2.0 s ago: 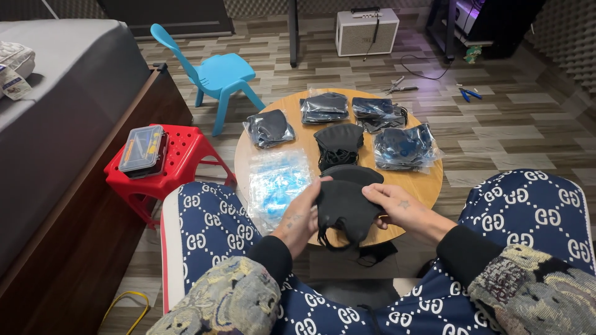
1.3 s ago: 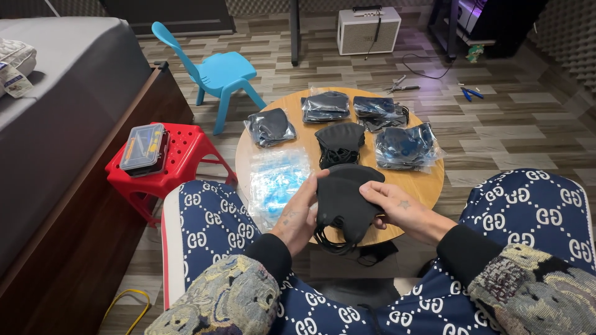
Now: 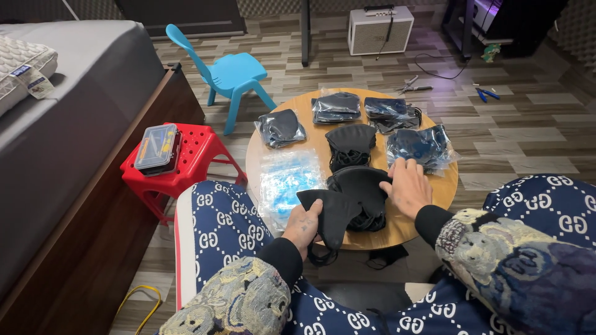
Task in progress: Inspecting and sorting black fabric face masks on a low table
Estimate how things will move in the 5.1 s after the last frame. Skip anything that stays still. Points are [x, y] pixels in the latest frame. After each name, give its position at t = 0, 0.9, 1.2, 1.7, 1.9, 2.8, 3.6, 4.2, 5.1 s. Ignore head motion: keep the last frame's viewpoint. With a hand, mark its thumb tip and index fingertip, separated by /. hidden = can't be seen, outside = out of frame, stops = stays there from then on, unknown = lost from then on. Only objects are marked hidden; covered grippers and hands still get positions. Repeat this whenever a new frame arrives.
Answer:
bunch of black face masks: [331, 214] [326, 205] [333, 215] [340, 220] [347, 220] [358, 214] [338, 211] [338, 212] [329, 205]
black fabric face mask: [361, 185] [357, 214] [350, 214] [350, 214] [356, 216] hidden hidden hidden hidden
black fabric face mask: hidden [366, 179] [366, 179] [366, 179] [366, 179] [366, 179] [366, 179] [364, 183] [395, 193]
left hand: [322, 196]/[317, 204] [333, 192]/[329, 203] [344, 200]/[344, 207] [325, 173]/[338, 194] [334, 183]/[337, 201] [328, 177]/[343, 177] [330, 194]/[327, 205] [332, 195]/[326, 204] [321, 188]/[321, 198]
right hand: [383, 184]/[395, 175] [381, 201]/[376, 199] [370, 201]/[376, 200] [370, 204]/[376, 202] [370, 199]/[375, 194] [372, 192]/[367, 210] [372, 196]/[381, 179] [382, 193]/[394, 178] [415, 180]/[408, 177]

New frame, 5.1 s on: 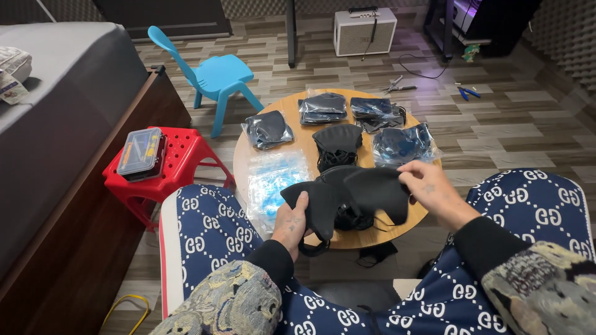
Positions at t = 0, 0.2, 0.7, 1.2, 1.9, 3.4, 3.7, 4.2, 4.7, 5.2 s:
bunch of black face masks: [317, 205] [312, 201] [325, 215] [338, 218] [348, 214] [323, 212] [323, 211] [317, 208] [322, 216] [331, 217]
black fabric face mask: [379, 190] [351, 213] [342, 214] [345, 216] hidden hidden hidden hidden hidden hidden
black fabric face mask: hidden [352, 178] [352, 178] [352, 178] [352, 178] [352, 178] [351, 180] [366, 204] [339, 215] [341, 213]
left hand: [308, 188]/[309, 198] [319, 190]/[318, 200] [334, 195]/[335, 207] [325, 183]/[324, 201] [320, 182]/[330, 182] [315, 196]/[306, 202] [315, 196]/[307, 202] [311, 192]/[305, 200] [326, 193]/[324, 202] [315, 174]/[320, 195]
right hand: [400, 177]/[394, 174] [376, 194]/[370, 192] [363, 205]/[369, 207] [360, 193]/[362, 197] [361, 192]/[361, 213] [368, 185]/[380, 173] [373, 180]/[376, 173] [383, 189]/[377, 188] [362, 206]/[366, 206] [360, 204]/[365, 204]

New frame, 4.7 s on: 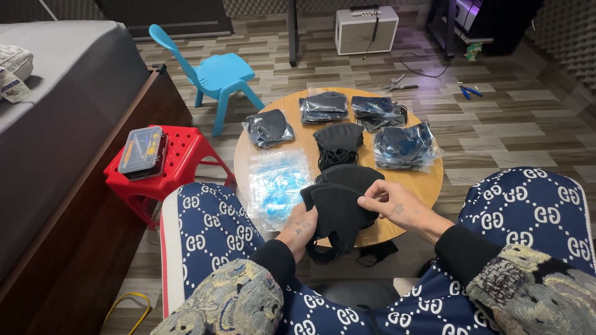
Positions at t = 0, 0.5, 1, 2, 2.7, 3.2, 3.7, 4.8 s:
bunch of black face masks: [322, 213] [331, 214] [343, 213] [343, 210] [328, 208] stops
black fabric face mask: [353, 176] [353, 176] [353, 176] [353, 176] [353, 176] [351, 179] [359, 175] [336, 209]
left hand: [326, 190]/[325, 199] [316, 170]/[321, 191] [321, 180]/[329, 190] [334, 188]/[338, 196] [320, 193]/[311, 200] [321, 192]/[311, 199] [320, 194]/[311, 200] [324, 197]/[323, 200]
right hand: [363, 203]/[367, 203] [360, 201]/[366, 201] [359, 190]/[356, 202] [352, 185]/[350, 199] [371, 191]/[383, 171] [373, 180]/[377, 173] [386, 170]/[382, 175] [365, 199]/[363, 203]

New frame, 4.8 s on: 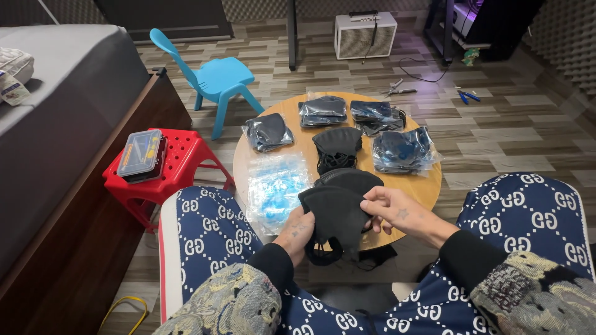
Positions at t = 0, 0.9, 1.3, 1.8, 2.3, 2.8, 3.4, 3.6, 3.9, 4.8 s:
bunch of black face masks: [326, 216] [343, 222] [349, 214] [343, 217] [323, 212] [322, 212] [314, 206] [305, 203] [320, 210] [339, 213]
black fabric face mask: [336, 213] [347, 220] hidden hidden hidden hidden hidden hidden hidden hidden
black fabric face mask: [352, 180] [352, 180] [352, 180] [352, 180] [355, 183] [360, 183] [376, 193] [349, 211] [336, 207] [342, 209]
left hand: [325, 201]/[323, 204] [331, 187]/[326, 202] [319, 183]/[330, 181] [340, 200]/[338, 205] [318, 196]/[314, 205] [317, 195]/[313, 205] [307, 191]/[303, 201] [313, 189]/[308, 199] [312, 180]/[313, 196] [322, 176]/[328, 180]
right hand: [365, 204]/[363, 208] [358, 195]/[357, 210] [361, 192]/[359, 213] [353, 195]/[353, 208] [372, 184]/[384, 173] [383, 180]/[387, 181] [395, 179]/[395, 178] [371, 199]/[367, 205] [358, 198]/[361, 196] [349, 192]/[350, 203]

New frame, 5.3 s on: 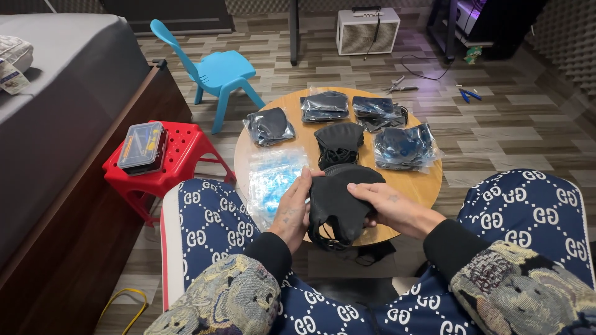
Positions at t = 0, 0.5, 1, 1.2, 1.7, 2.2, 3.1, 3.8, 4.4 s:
bunch of black face masks: [339, 206] [324, 201] [319, 201] [319, 200] [319, 200] [315, 197] [327, 209] [344, 205] [339, 204]
black fabric face mask: [360, 173] [360, 173] [360, 173] [353, 179] [361, 178] [371, 190] [342, 205] [350, 208] hidden
left hand: [307, 168]/[325, 173] [318, 189]/[313, 196] [308, 189]/[299, 193] [310, 188]/[301, 193] [311, 188]/[304, 193] [309, 185]/[301, 191] [317, 180]/[320, 194] [311, 174]/[329, 172] [328, 181]/[334, 190]
right hand: [346, 183]/[346, 202] [349, 186]/[352, 191] [367, 187]/[382, 170] [373, 186]/[384, 173] [385, 172]/[386, 171] [387, 182]/[383, 187] [360, 196]/[363, 196] [357, 185]/[358, 204] [350, 183]/[348, 194]

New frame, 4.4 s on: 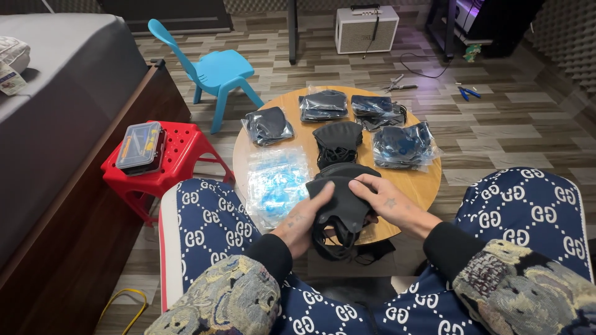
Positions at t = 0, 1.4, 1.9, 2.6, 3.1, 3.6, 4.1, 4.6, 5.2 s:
bunch of black face masks: [340, 203] [323, 201] [315, 195] [323, 206] [333, 207] [346, 204] [347, 208] [350, 210] [357, 199]
black fabric face mask: [353, 170] [355, 178] [382, 178] [340, 200] [342, 202] hidden hidden hidden hidden
left hand: [329, 181]/[334, 189] [319, 189]/[311, 196] [307, 184]/[301, 193] [330, 186]/[329, 197] [320, 180]/[325, 196] [314, 171]/[328, 167] [309, 171]/[333, 174] [337, 195]/[333, 191] [289, 195]/[273, 194]
right hand: [351, 182]/[349, 193] [383, 175]/[388, 171] [410, 170]/[407, 164] [364, 190]/[368, 192] [361, 187]/[366, 188] [358, 181]/[359, 203] [355, 184]/[358, 208] [359, 185]/[360, 195] [364, 191]/[368, 193]

